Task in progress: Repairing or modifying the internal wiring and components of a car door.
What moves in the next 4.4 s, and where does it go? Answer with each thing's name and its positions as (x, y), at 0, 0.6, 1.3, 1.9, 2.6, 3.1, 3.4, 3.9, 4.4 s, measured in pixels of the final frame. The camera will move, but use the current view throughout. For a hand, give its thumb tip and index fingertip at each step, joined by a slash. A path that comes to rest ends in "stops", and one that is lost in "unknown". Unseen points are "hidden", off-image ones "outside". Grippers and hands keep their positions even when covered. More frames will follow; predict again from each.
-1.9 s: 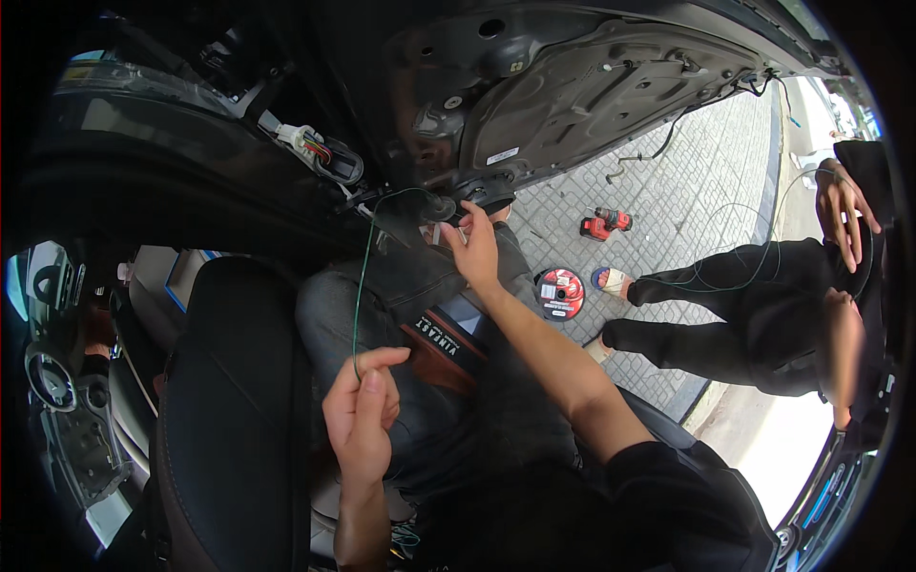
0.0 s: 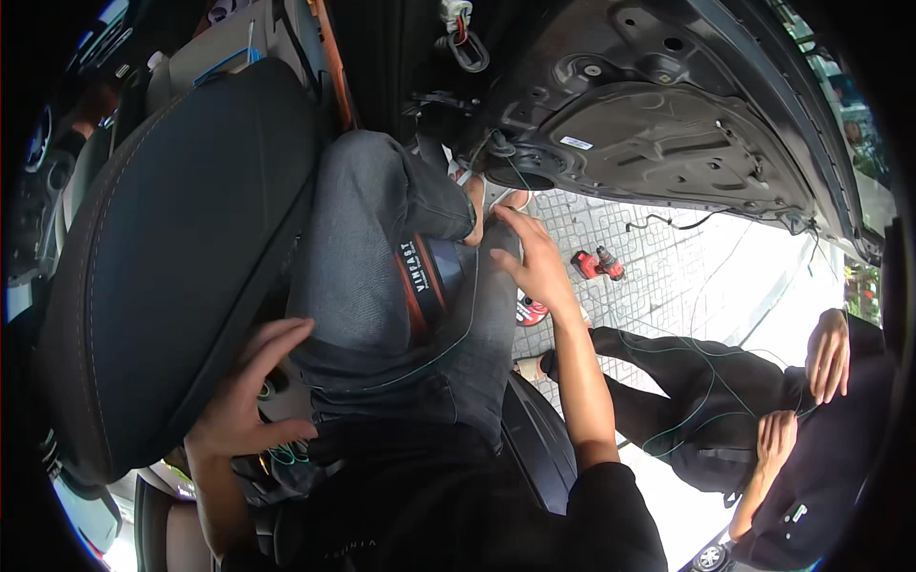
thin green wire: (469, 326) (484, 300) (432, 253) (518, 309) (484, 293) (454, 323) (471, 323) (470, 335) (524, 357)
left hand: (322, 413)/(307, 318) (478, 143)/(489, 160) (391, 318)/(406, 281) (335, 476)/(376, 412) (398, 369)/(415, 338) (429, 335)/(426, 333) (389, 346)/(380, 347) (455, 354)/(439, 348) (438, 368)/(426, 359)
right hand: (503, 252)/(506, 207) (486, 157)/(503, 152) (470, 179)/(488, 154) (624, 203)/(618, 189) (541, 257)/(539, 250) (473, 318)/(475, 274) (581, 301)/(574, 304) (467, 349)/(462, 318) (603, 342)/(605, 343)

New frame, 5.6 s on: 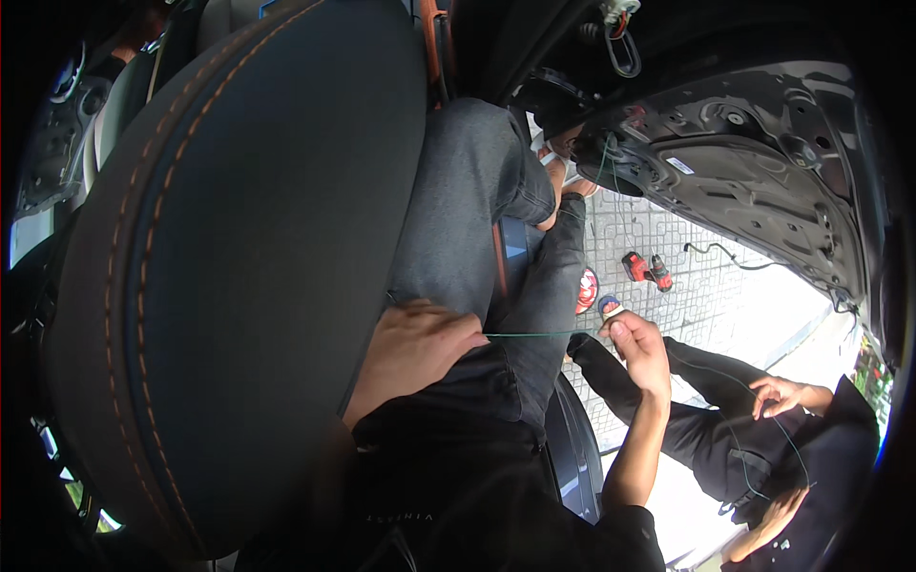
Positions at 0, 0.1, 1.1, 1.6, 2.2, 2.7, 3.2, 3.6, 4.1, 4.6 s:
thin green wire: (544, 335) (546, 319) (606, 238) (585, 186) (582, 163) (596, 142) (588, 146) (587, 141) (601, 144) (597, 145)
black rubber wiring boot with white connector: (621, 39) (621, 39) (621, 39) (580, 39) (599, 45) (615, 50) (609, 42) (596, 29) (622, 34) (625, 14)
left hand: (483, 339)/(469, 333) (471, 327)/(456, 324) (602, 223)/(589, 219) (575, 57)/(570, 52) (579, 61)/(583, 64) (591, 64)/(597, 59) (593, 51)/(598, 42) (588, 43)/(588, 38) (621, 80)/(614, 67) (642, 77)/(618, 47)
right hand: (613, 328)/(605, 338) (631, 320)/(624, 331) (602, 253)/(603, 237) (611, 172)/(607, 172) (610, 152)/(609, 152) (612, 148)/(613, 143) (615, 159)/(616, 150) (605, 153)/(604, 138) (608, 148)/(606, 141) (603, 153)/(603, 147)

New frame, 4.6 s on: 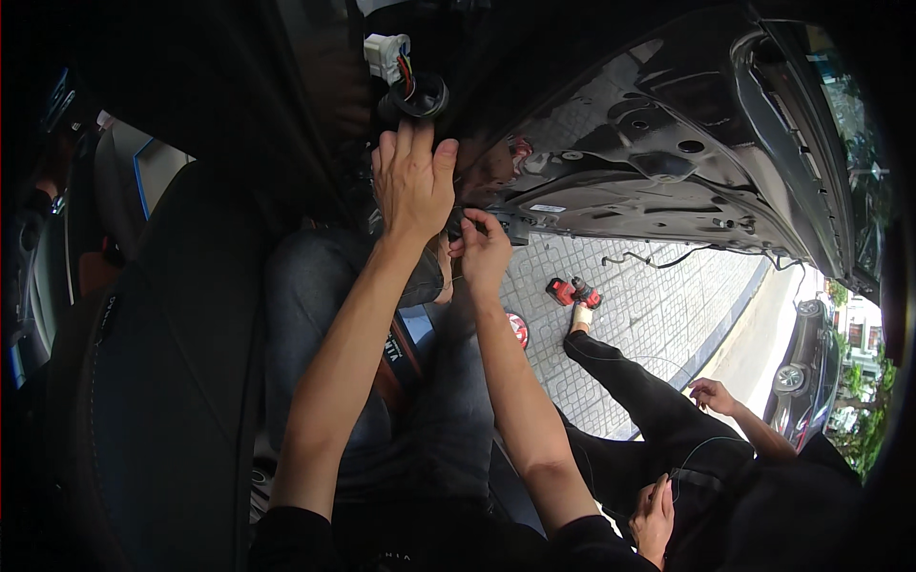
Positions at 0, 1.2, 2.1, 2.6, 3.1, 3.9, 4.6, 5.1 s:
left hand: (460, 144)/(433, 115) (427, 124)/(406, 115) (407, 139)/(414, 129) (450, 149)/(447, 115) (438, 151)/(431, 128) (430, 153)/(432, 126) (428, 156)/(432, 135) (428, 156)/(431, 138)
right hand: (466, 221)/(465, 214) (467, 229)/(466, 217) (478, 232)/(481, 239) (473, 237)/(474, 238) (494, 233)/(497, 232) (485, 240)/(484, 226) (503, 236)/(503, 231) (468, 219)/(471, 213)

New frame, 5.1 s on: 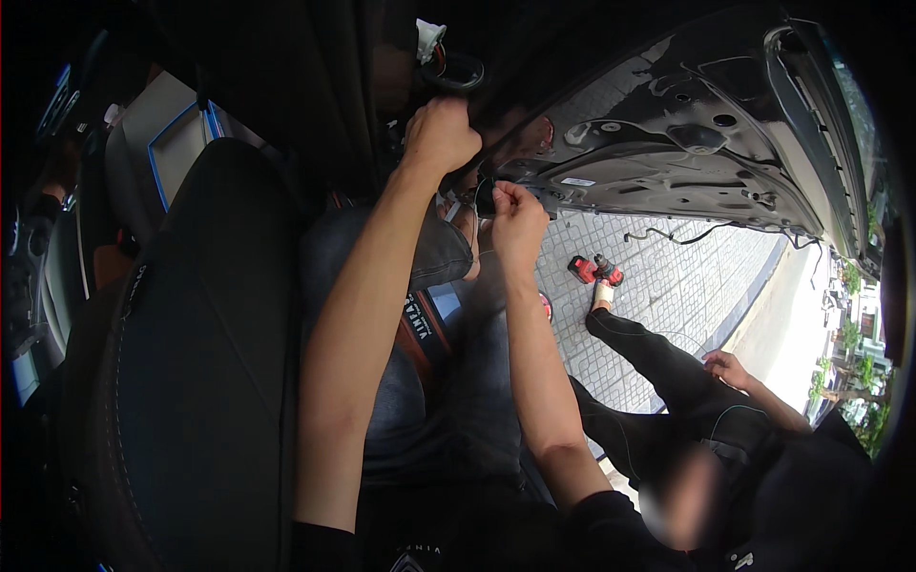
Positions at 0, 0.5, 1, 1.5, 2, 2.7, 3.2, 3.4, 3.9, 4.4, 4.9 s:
thin green wire: (479, 190) (473, 196) (473, 187) (473, 187) (474, 200) (445, 201) (451, 202) (453, 203) (458, 198) (448, 194) (465, 187)
black rubber wiring boot with white connector: (447, 64) (438, 63) (399, 54) (398, 53) (402, 55) (391, 53) stops
right hand: (500, 192)/(502, 187) (488, 188)/(496, 192) (490, 183)/(488, 175) (479, 179)/(476, 171) (473, 180)/(471, 178) (475, 176)/(479, 179) (459, 177)/(470, 177) (472, 174)/(480, 178) (492, 168)/(484, 189) (480, 182)/(473, 164) (484, 181)/(482, 178)

